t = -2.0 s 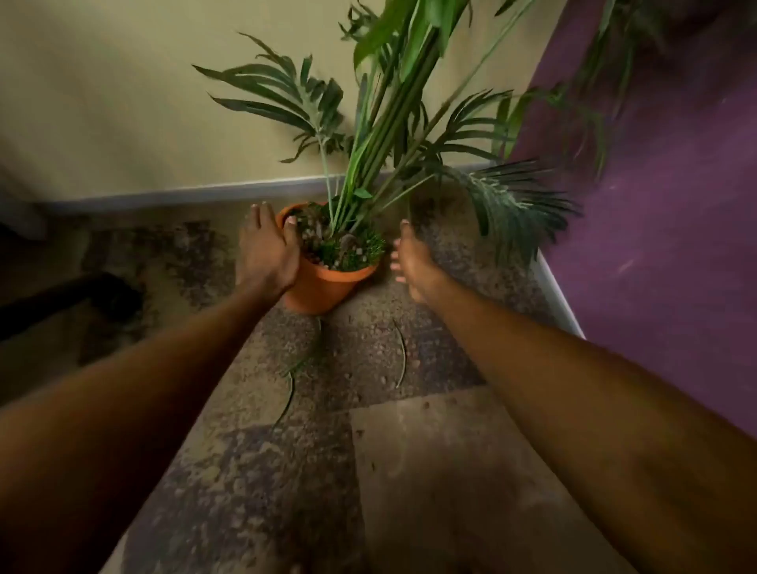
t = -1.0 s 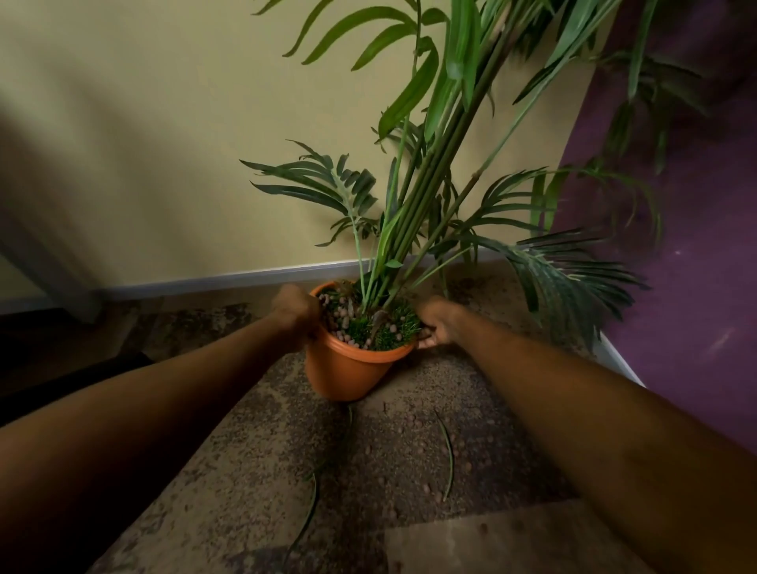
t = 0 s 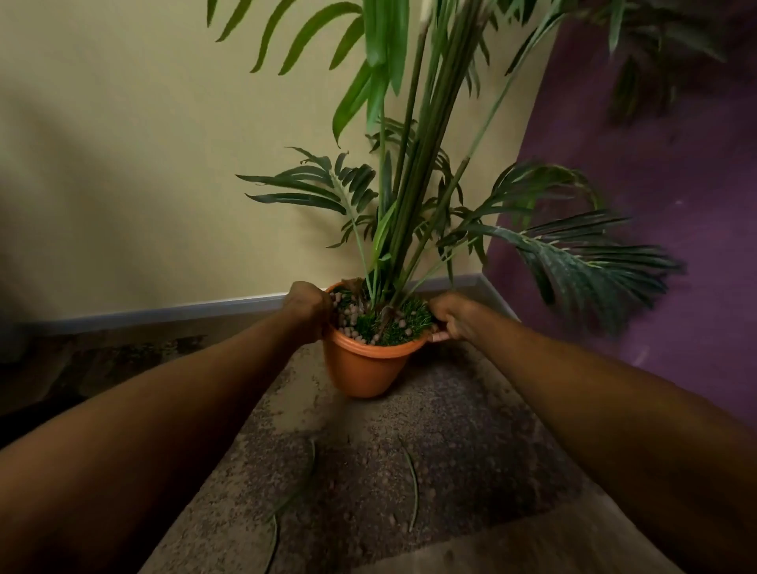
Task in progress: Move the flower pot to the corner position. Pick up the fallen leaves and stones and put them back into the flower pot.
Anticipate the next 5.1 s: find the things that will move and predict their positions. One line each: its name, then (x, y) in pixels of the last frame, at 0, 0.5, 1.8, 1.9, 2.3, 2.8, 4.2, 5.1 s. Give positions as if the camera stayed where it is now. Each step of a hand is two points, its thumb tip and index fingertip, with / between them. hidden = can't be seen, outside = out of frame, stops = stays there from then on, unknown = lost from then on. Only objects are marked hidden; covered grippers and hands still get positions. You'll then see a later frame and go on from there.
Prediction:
orange flower pot with palm plant: (373, 340) (435, 327) (438, 333) (437, 334) (436, 334) (433, 342) (429, 351) (429, 351)
narrow green leaf: (415, 485) (415, 485) (415, 485) (415, 485) (415, 485) (415, 485) (415, 485) (368, 448)
narrow green leaf: (304, 479) (304, 479) (304, 479) (304, 479) (304, 479) (304, 479) (292, 499) (354, 416)
left hand: (318, 308)/(324, 310) (385, 307)/(390, 313) (390, 309)/(395, 316) (389, 310)/(395, 319) (391, 321)/(393, 322) (410, 323)/(405, 329) (320, 473)/(313, 429) (347, 415)/(360, 418)
right hand: (422, 308)/(414, 314) (475, 294)/(479, 296) (480, 309)/(468, 314) (481, 309)/(468, 315) (482, 302)/(469, 307) (471, 325)/(474, 306) (407, 450)/(398, 429) (368, 446)/(364, 441)

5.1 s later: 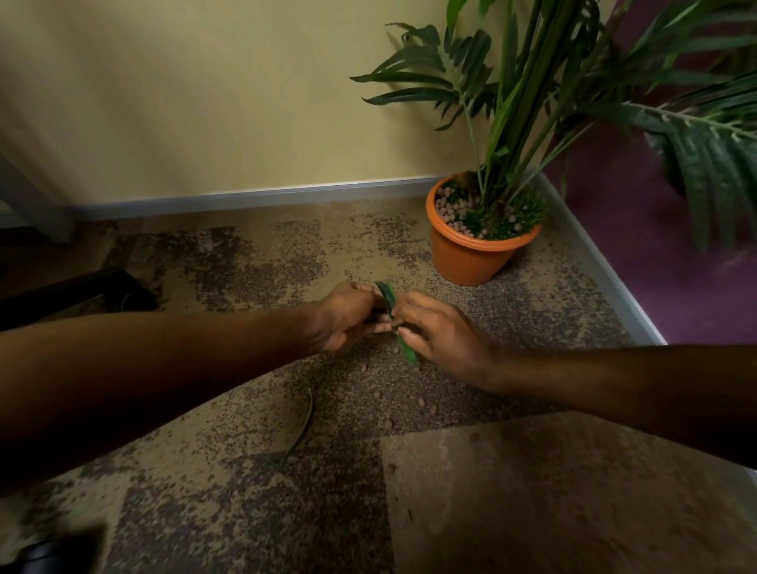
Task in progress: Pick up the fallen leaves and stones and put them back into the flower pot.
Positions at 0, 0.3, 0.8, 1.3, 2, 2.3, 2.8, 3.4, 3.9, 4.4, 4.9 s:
narrow green leaf: (402, 334) (392, 314) (389, 331) (383, 340) (412, 321) (431, 303) (443, 230) (453, 190) (451, 186) (450, 185) (456, 201)
narrow green leaf: (389, 302) (382, 290) (383, 314) (377, 324) (406, 306) (426, 290) (443, 230) (453, 190) (451, 186) (450, 185) hidden
narrow green leaf: (304, 426) (304, 426) (304, 426) (345, 373) (400, 301) (423, 295) (440, 230) (454, 192) (450, 188) (447, 187) hidden
left hand: (381, 304)/(395, 306) (383, 287)/(388, 291) (371, 305)/(373, 318) (319, 400)/(312, 403) (404, 296)/(398, 294) (429, 278)/(422, 280) (438, 217)/(430, 219) (413, 245)/(406, 235) (401, 258)/(399, 249) (367, 260)/(369, 252) (373, 299)/(373, 276)
right hand: (402, 332)/(398, 326) (393, 333)/(394, 324) (389, 322)/(390, 322) (386, 334)/(385, 335) (414, 310)/(414, 309) (432, 289)/(430, 288) (439, 237)/(444, 232) (462, 194)/(462, 187) (467, 198)/(464, 202) (462, 206)/(456, 195) (417, 306)/(401, 294)

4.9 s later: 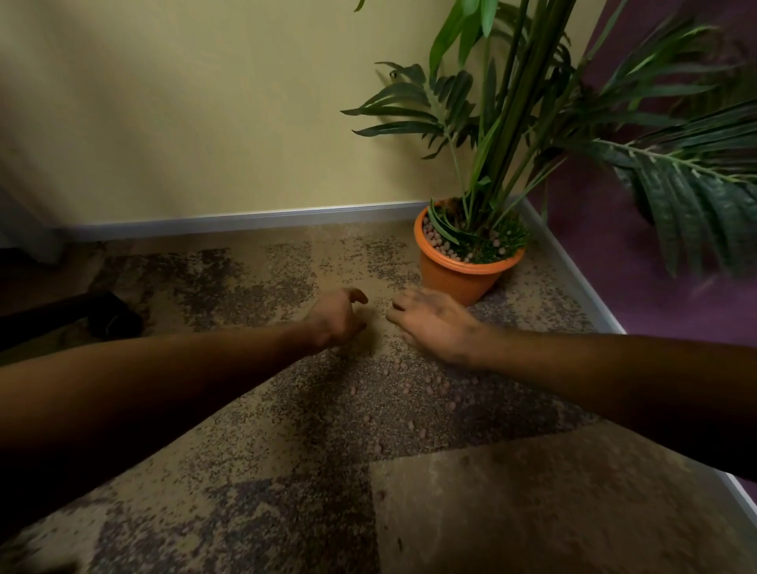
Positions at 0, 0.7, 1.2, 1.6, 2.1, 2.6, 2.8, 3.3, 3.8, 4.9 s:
left hand: (362, 321)/(362, 298) (376, 366)/(376, 360) (384, 372)/(386, 367) (384, 355)/(390, 351) (427, 224)/(428, 221) (402, 230)/(408, 223) (396, 264)/(399, 254) (387, 335)/(387, 323) (345, 347)/(352, 321) (332, 375)/(334, 339)
right hand: (406, 328)/(390, 316) (407, 367)/(393, 351) (413, 366)/(398, 358) (429, 350)/(421, 353) (449, 247)/(445, 240) (455, 233)/(443, 213) (443, 230)/(433, 228) (436, 211)/(429, 218) (419, 324)/(406, 320) (358, 396)/(348, 394)

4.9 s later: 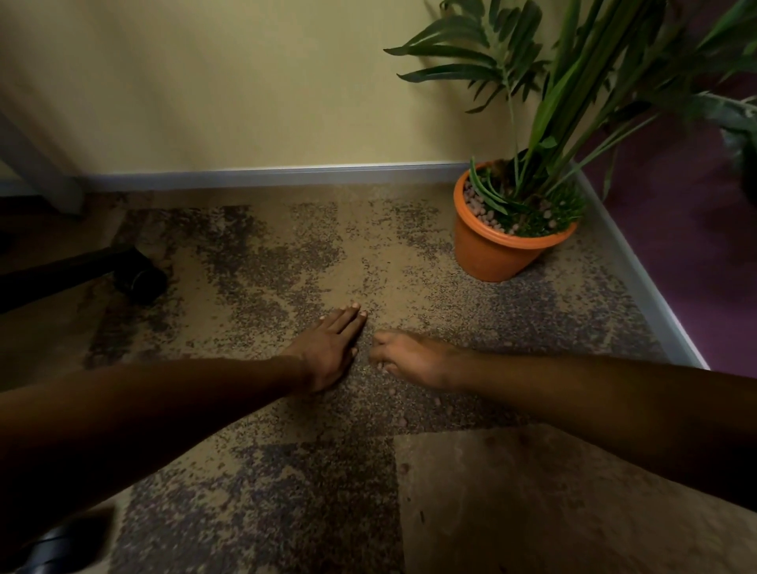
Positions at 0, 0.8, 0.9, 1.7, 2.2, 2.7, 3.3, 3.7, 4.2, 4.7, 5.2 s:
left hand: (357, 345)/(360, 308) (361, 341)/(368, 298) (364, 338)/(370, 293) (359, 349)/(373, 302) (372, 345)/(386, 299) (430, 365)/(437, 342) (440, 358)/(456, 349) (455, 361)/(465, 362) (443, 356)/(450, 363) (436, 294)/(448, 298) (478, 210)/(485, 205)
right hand: (384, 369)/(374, 365) (401, 351)/(386, 352) (416, 313)/(400, 315) (488, 181)/(487, 188) (480, 222)/(465, 212) (477, 358)/(464, 341) (478, 353)/(469, 351) (490, 319)/(480, 316) (528, 237)/(515, 228) (524, 261)/(521, 243) (516, 338)/(510, 300)

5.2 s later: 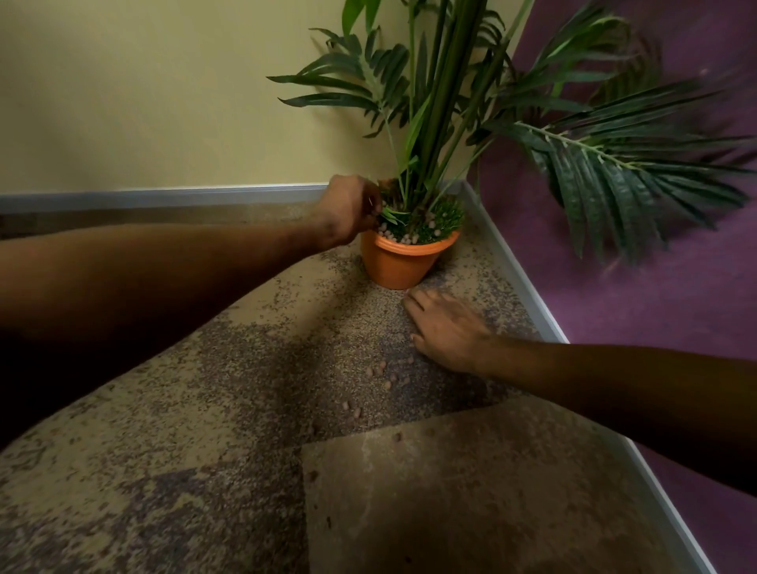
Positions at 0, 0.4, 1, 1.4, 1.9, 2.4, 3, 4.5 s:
left hand: (368, 221)/(373, 216) (374, 205)/(381, 199) (329, 301)/(332, 279) (319, 356)/(313, 326) (315, 359)/(307, 329) stops
right hand: (412, 336)/(407, 303) (416, 352)/(404, 318) (432, 361)/(421, 326) (419, 439)/(417, 405) (398, 443)/(392, 443) (406, 259)/(401, 248) (403, 219)/(397, 214) (372, 356)/(364, 363)

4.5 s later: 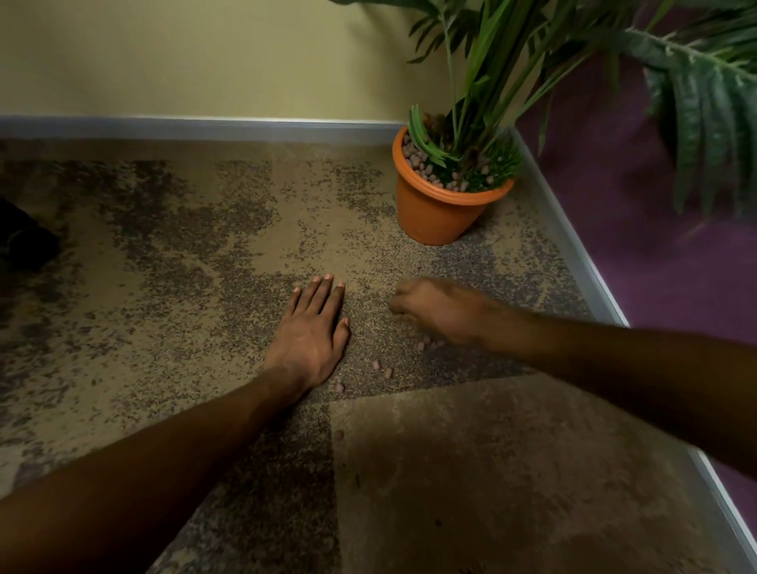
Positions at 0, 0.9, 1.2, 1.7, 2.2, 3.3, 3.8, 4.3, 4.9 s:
small brown pebbles: (402, 357) (402, 357) (402, 357) (394, 359) (386, 361) (434, 134) (444, 134) hidden hidden
right hand: (409, 315)/(400, 322) (423, 125)/(418, 130) (416, 137)/(407, 133) (364, 331)/(366, 316) (390, 374)/(377, 365) (447, 133)/(441, 129) (456, 126)/(456, 146) (440, 257)/(438, 250) (457, 318)/(446, 303)

